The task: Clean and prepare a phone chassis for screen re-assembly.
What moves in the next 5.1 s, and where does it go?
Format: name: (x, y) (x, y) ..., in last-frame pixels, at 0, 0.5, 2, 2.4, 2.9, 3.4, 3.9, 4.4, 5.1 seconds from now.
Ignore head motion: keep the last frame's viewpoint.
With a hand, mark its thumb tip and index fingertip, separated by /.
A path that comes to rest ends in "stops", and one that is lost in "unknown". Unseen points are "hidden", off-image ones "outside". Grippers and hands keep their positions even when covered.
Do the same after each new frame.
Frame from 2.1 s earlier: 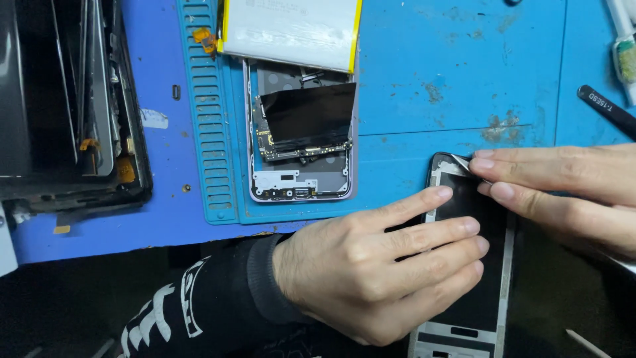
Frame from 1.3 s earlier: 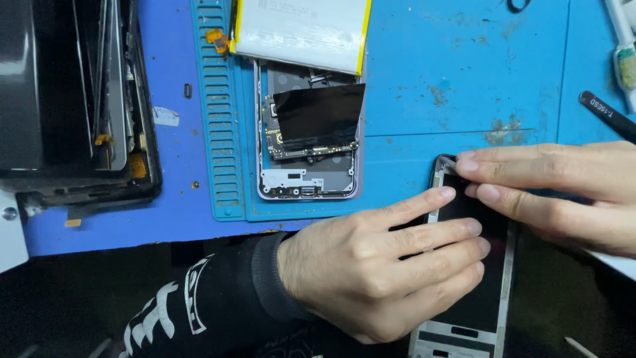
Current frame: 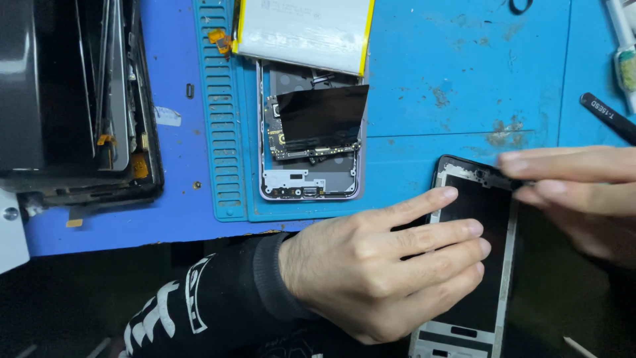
phone chassis frame: (471, 268) (492, 285) (471, 284) (476, 285) (471, 277) (476, 281) (474, 277) (477, 279) (477, 281)
metal scalpel: (522, 184) (560, 151) (530, 140) stops
white toothbrush: (620, 22) (620, 22) (511, 189) (517, 190) (544, 191) (528, 194) (601, 208) (603, 211) (628, 218)
left hand: (445, 296)/(471, 265) (428, 310)/(501, 275) (424, 304)/(479, 270) (427, 307)/(477, 271) (425, 296)/(481, 269) (429, 309)/(485, 272) (428, 304)/(482, 272) (437, 301)/(489, 273) (440, 291)/(487, 274)
right hand: (532, 196)/(514, 186) (617, 191)/outside (494, 198)/(461, 147) (494, 198)/(459, 145) (551, 201)/(495, 164) (503, 188)/(461, 152) (567, 196)/(512, 156) (571, 197)/(521, 170) (584, 207)/(522, 176)

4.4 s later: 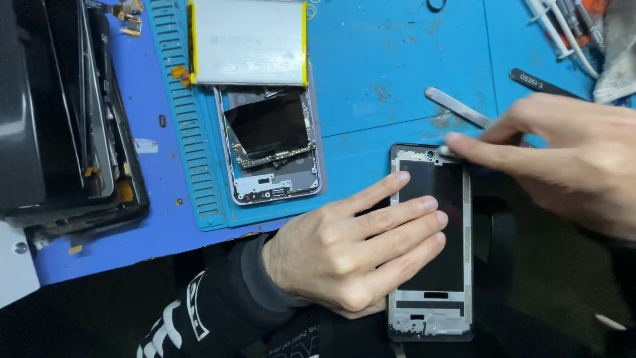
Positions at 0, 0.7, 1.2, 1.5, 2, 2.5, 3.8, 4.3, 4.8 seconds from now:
phone chassis frame: (430, 243) (431, 244) (448, 246) (457, 248) (469, 266) (465, 280) (515, 96) (487, 98) (403, 233)
metal scalpel: (482, 121) (482, 121) (482, 121) (482, 121) (499, 105) (626, 41) hidden hidden hidden
white toothbrush: (492, 157) (522, 162) (620, 54) (587, 57) stops
left hand: (404, 271)/(436, 235) (403, 261)/(436, 236) (420, 262)/(455, 234) (423, 256)/(464, 232) (415, 277)/(472, 245) (413, 274)/(469, 258) (413, 240)/(454, 197) (413, 249)/(449, 207) (433, 353)/(397, 134)
right hand: (515, 163)/(463, 148) (539, 171)/(475, 155) (608, 75)/(596, 48) (579, 156)/(580, 125) (543, 145)/(559, 125) outside (588, 164)/(566, 108) (555, 160)/(536, 106) (501, 245)/(489, 234)

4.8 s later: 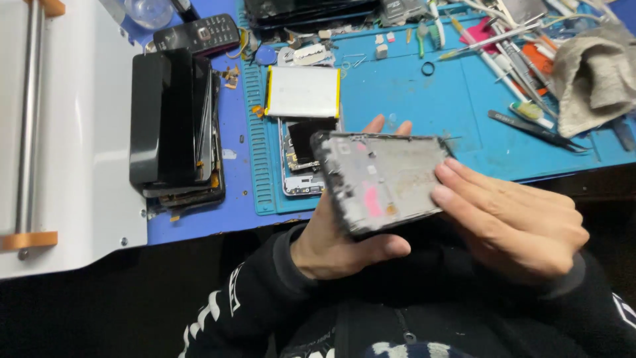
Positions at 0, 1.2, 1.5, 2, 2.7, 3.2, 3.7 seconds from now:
phone chassis frame: (388, 182) (401, 188) (402, 192) (403, 201) (399, 200) (395, 197) (400, 192)
left hand: (409, 252)/(377, 122) (413, 241)/(391, 151) (419, 245)/(399, 154) (428, 271)/(412, 172) (422, 263)/(403, 175) (412, 253)/(397, 164) (413, 252)/(397, 158)
right hand: (464, 200)/(444, 181) (435, 229)/(487, 137) (437, 236)/(484, 144) (446, 177)/(444, 159) (432, 182)/(437, 166) (544, 160)/(538, 181) (505, 151)/(513, 156)

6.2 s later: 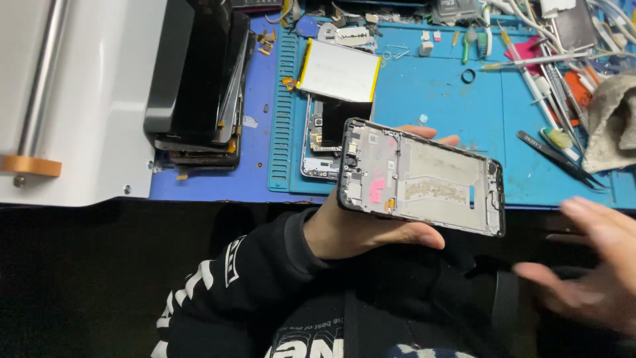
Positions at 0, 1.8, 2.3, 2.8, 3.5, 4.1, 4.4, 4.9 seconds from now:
phone chassis frame: (422, 179) hidden hidden (512, 154) (531, 110) (512, 127) (508, 118) (363, 89)
left hand: (437, 250)/(428, 144) (311, 259)/(323, 245) (265, 256)/(285, 243) (283, 304)/(326, 288) (235, 215)/(254, 225) (334, 175)/(334, 127) (313, 135)/(309, 86) (265, 123)/(285, 64)

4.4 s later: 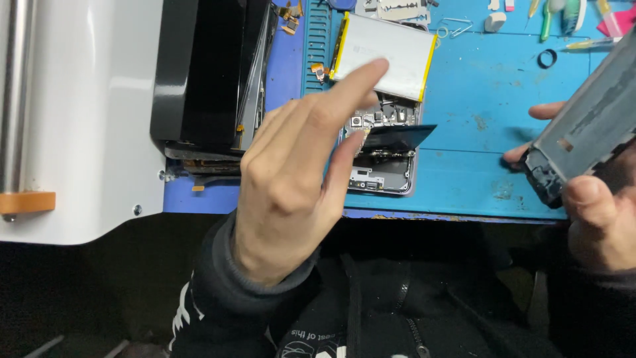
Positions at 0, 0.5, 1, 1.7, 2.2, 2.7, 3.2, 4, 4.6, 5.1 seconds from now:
phone chassis frame: (594, 114) (429, 69) (388, 57) (394, 57) stops
cracked phone screen with tape label: hidden outside outside outside outside outside outside (622, 167) (577, 173) (480, 177)
left hand: (359, 132)/(371, 74) (302, 116)/(340, 41) (302, 126)/(245, 93) (293, 125)/(234, 87) (351, 132)/(348, 78) (461, 205)/(509, 182) (472, 210)/(557, 171) (489, 221)/(532, 137) (484, 215)/(478, 76) (423, 168)/(456, 166)
right hand: (566, 176)/(566, 112) (382, 182)/(476, 39) (342, 137)/(420, 49) outside outside outside outside outside/(567, 116) (578, 190)/(572, 149) outside

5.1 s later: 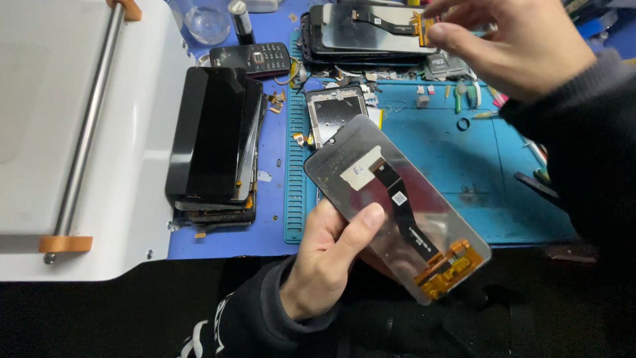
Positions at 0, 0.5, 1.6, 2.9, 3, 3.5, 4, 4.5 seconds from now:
cracked phone screen with tape label: (397, 209) (388, 212) (354, 172) (368, 173) (367, 178) (402, 204) (485, 136) (471, 141)
phone screen with orange flex cable: (380, 28) (384, 23) (432, 15) (379, 179) (376, 183) (403, 197) hidden hidden
left hand: (376, 215)/(401, 212) (372, 222)/(390, 192) (361, 200)/(368, 156) (381, 217)/(383, 217) (383, 218)/(387, 215) (411, 254)/(417, 199) (324, 307)/(331, 280) (242, 341)/(246, 321)
right hand: (434, 47)/(427, 27) (408, 55)/(412, 11) (445, 48)/(444, 36) (397, 233)/(427, 148) (396, 233)/(408, 163) (406, 248)/(418, 188) (545, 146)/(467, 127) (517, 146)/(450, 137)

